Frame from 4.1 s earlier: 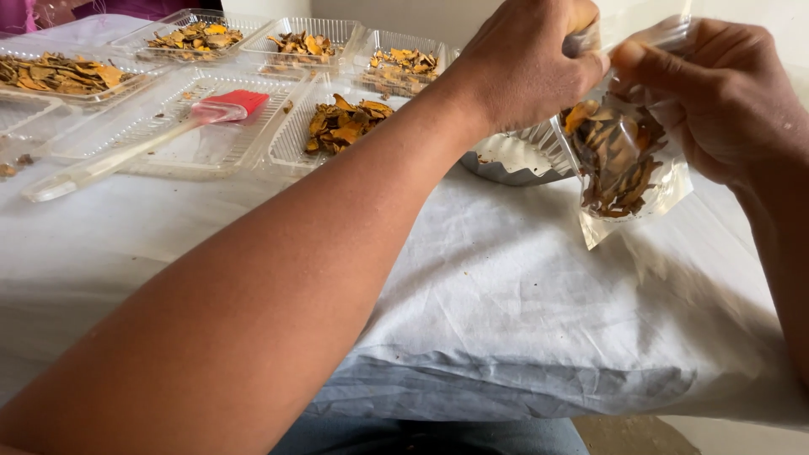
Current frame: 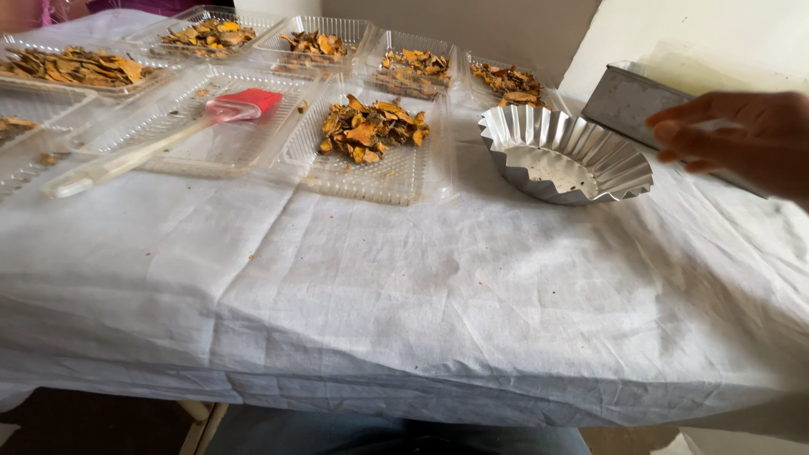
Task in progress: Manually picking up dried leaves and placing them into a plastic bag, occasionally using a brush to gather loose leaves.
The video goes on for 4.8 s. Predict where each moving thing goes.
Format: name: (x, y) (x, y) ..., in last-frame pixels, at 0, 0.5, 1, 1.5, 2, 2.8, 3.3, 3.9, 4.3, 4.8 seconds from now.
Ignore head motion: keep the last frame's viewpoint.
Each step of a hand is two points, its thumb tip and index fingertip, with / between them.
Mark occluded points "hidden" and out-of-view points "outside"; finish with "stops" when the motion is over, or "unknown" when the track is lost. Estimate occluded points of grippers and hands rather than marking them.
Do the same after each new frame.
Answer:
red silicone brush with clear handle: (212, 116) (212, 116) (212, 116) (212, 116) (148, 68) (451, 37) (406, 85) (400, 58) (379, 41) (376, 44)
dried orange leaf piece: hidden hidden hidden (402, 143) (453, 64) (448, 78) (449, 84) (468, 73) (558, 163) (558, 163)
right hand: (675, 126)/(663, 119) (724, 89)/(749, 82) (662, 47)/(667, 47) (410, 152)/(413, 145) (476, 64)/(497, 67) (478, 70)/(483, 75) (469, 90)/(491, 84) (480, 77)/(498, 76) (551, 111)/(584, 121) (425, 132)/(428, 131)

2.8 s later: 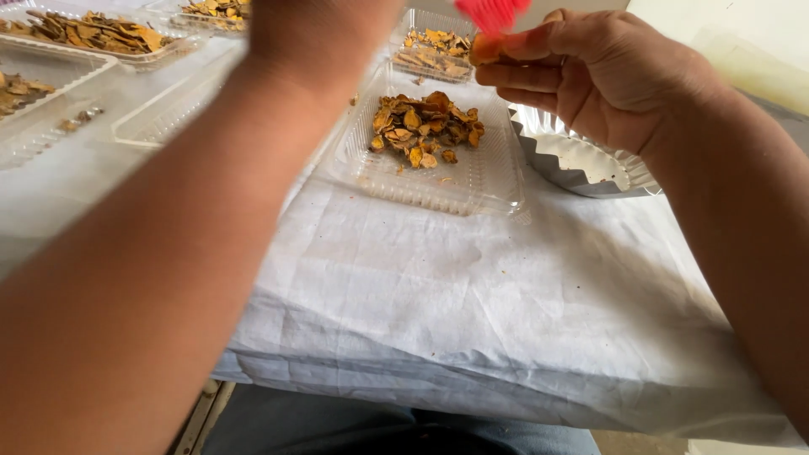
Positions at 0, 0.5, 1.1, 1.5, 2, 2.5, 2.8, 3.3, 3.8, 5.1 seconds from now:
red silicone brush with clear handle: (487, 8) (443, 52) (441, 21) (418, 3) (414, 6) outside outside (423, 8) (454, 18) outside
dried orange leaf piece: (487, 48) (487, 54) (508, 44) (597, 145) (597, 145) (597, 145) (597, 145) (597, 145) hidden hidden
dried orange leaf piece: hidden hidden hidden hidden (447, 106) (481, 60) (551, 42) hidden hidden hidden
dried orange leaf piece: hidden hidden hidden hidden hidden hidden hidden (458, 118) (495, 38) hidden
left hand: (173, 34)/(152, 14) outside outside outside outside outside outside outside outside outside/(373, 0)
right hand: (515, 44)/(519, 50) (503, 65)/(527, 60) (515, 51)/(536, 52) (586, 94)/(619, 106) (451, 110)/(453, 109) (505, 50)/(496, 63) (576, 38)/(581, 54) (470, 126)/(458, 116) (493, 53)/(476, 61) (486, 80)/(479, 90)

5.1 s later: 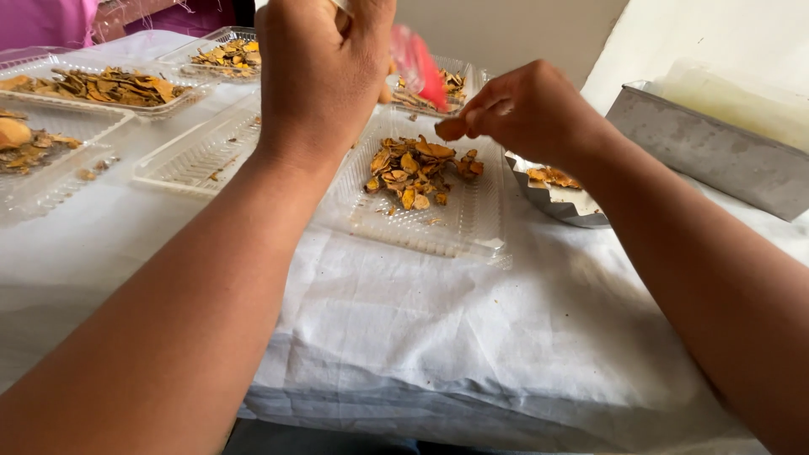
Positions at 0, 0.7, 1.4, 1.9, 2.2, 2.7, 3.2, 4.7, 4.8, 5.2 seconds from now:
red silicone brush with clear handle: (407, 57) (401, 66) (430, 73) (451, 78) (414, 78) (413, 88) (415, 85) hidden (413, 61) (425, 82)
dried orange leaf piece: (451, 128) (598, 124) hidden hidden hidden hidden hidden hidden hidden hidden
dried orange leaf piece: hidden hidden (453, 148) (487, 76) (574, 141) hidden hidden hidden hidden hidden
dried orange leaf piece: hidden hidden hidden hidden hidden hidden hidden (439, 158) (446, 148) (482, 112)
left hand: outside/(360, 61) outside/(330, 33) unknown
right hand: (470, 119)/(464, 127) (570, 96)/(593, 132) (457, 148)/(443, 128) (497, 73)/(491, 42) (575, 100)/(571, 108) (457, 189)/(459, 177) (468, 145)/(460, 158) (459, 155)/(448, 158) (455, 148)/(456, 144) (487, 104)/(495, 89)

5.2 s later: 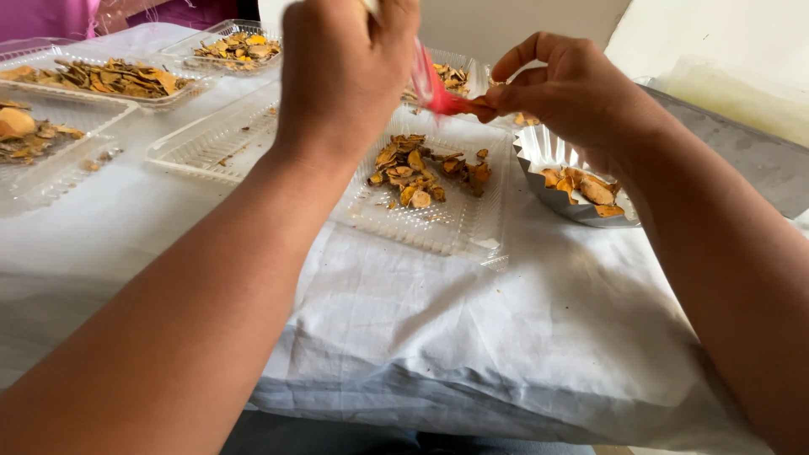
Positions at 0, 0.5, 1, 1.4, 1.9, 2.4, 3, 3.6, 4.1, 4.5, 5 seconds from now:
red silicone brush with clear handle: (422, 76) (409, 73) (417, 69) (443, 89) (447, 71) (458, 103) (432, 60) (423, 57) (441, 73) (448, 73) (435, 74)
open clear plastic clamshell container: (359, 177) (359, 177) (359, 177) (382, 184) (390, 166) stops
dried orange leaf piece: (480, 107) (586, 134) hidden hidden hidden hidden hidden hidden hidden hidden hidden
dried orange leaf piece: hidden hidden hidden (478, 152) (482, 121) (498, 100) hidden hidden hidden hidden hidden
pinch of dried leaves: hidden hidden hidden hidden hidden hidden hidden (452, 154) (509, 72) (586, 53) hidden
left hand: outside/(365, 47) outside/(343, 36) outside/(337, 26) outside/(376, 51) outside/(375, 61) outside/(412, 77) outside/(365, 50) outside/(344, 55) outside/(392, 61) outside/(402, 54) outside/(383, 56)
right hand: (485, 100)/(494, 84) (585, 116)/(584, 132) (455, 176)/(449, 165) (498, 157)/(480, 157) (494, 106)/(482, 113) (506, 90)/(497, 101) (533, 123)/(550, 124) (463, 159)/(460, 155) (511, 76)/(501, 84) (591, 60)/(578, 70) (494, 161)/(499, 137)

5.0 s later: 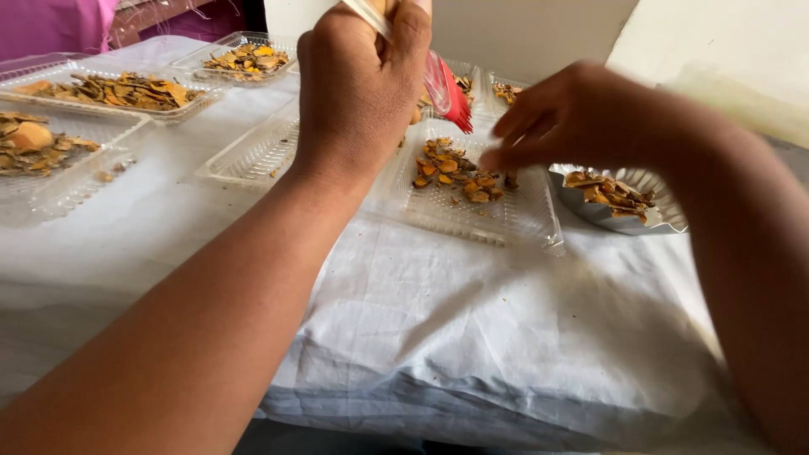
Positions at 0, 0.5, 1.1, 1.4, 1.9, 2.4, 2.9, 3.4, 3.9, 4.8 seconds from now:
red silicone brush with clear handle: (437, 85) (440, 88) (459, 91) (442, 83) (416, 74) (420, 80) (448, 68) (444, 99) (444, 94) (437, 56)
pinch of dried leaves: hidden (474, 177) (508, 89) (629, 167) hidden hidden hidden hidden hidden hidden
pinch of dried leaves: hidden hidden hidden hidden (435, 152) (448, 158) (485, 129) (514, 80) (638, 186) hidden
left hand: outside/(386, 68) (412, 3)/(391, 69) (438, 2)/(418, 78) (416, 2)/(391, 77) outside/(344, 53) outside/(346, 53) outside/(417, 83) (423, 17)/(409, 75) (417, 15)/(400, 78) outside/(393, 77)
right hand: (497, 169)/(502, 145) (489, 180)/(474, 181) (515, 83)/(514, 82) (625, 142)/(608, 141) (424, 171)/(444, 119) (450, 165)/(451, 161) (500, 120)/(496, 121) (539, 78)/(523, 71) (612, 135)/(608, 137) (496, 126)/(489, 119)

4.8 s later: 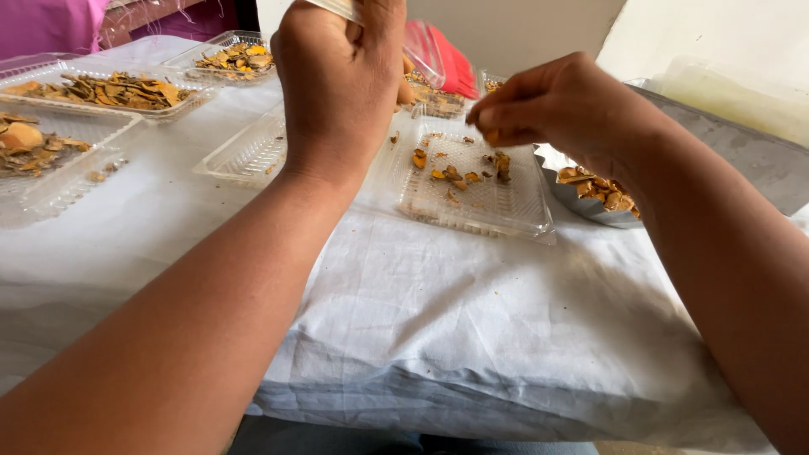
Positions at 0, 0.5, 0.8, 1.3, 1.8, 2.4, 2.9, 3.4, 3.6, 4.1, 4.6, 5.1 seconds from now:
red silicone brush with clear handle: (423, 53) (431, 91) (433, 97) (422, 136) (421, 135) (418, 135) (441, 87) (436, 76) (442, 104) (421, 94) (418, 133) (418, 106)
pinch of dried leaves: (485, 129) (527, 74) hidden hidden hidden hidden hidden hidden hidden hidden hidden hidden
pinch of dried leaves: (502, 164) (502, 164) (502, 164) (502, 164) (494, 175) (502, 175) (475, 143) (488, 93) (497, 81) hidden hidden hidden
left hand: outside/(380, 74) (415, 2)/(395, 74) (418, 7)/(386, 71) (421, 53)/(383, 104) (417, 50)/(376, 100) (415, 50)/(376, 100) (427, 6)/(400, 72) outside/(406, 68) (429, 22)/(397, 78) (398, 14)/(367, 73) (421, 48)/(393, 93) (419, 18)/(398, 70)
right hand: (485, 123)/(478, 116) (549, 72)/(539, 70) (583, 120)/(594, 127) (509, 184)/(484, 155) (502, 163)/(482, 172) (509, 192)/(487, 179) (480, 151)/(470, 141) (483, 117)/(476, 106) (508, 103)/(495, 92) (580, 107)/(560, 102) (491, 161)/(470, 142) (452, 146)/(436, 141)

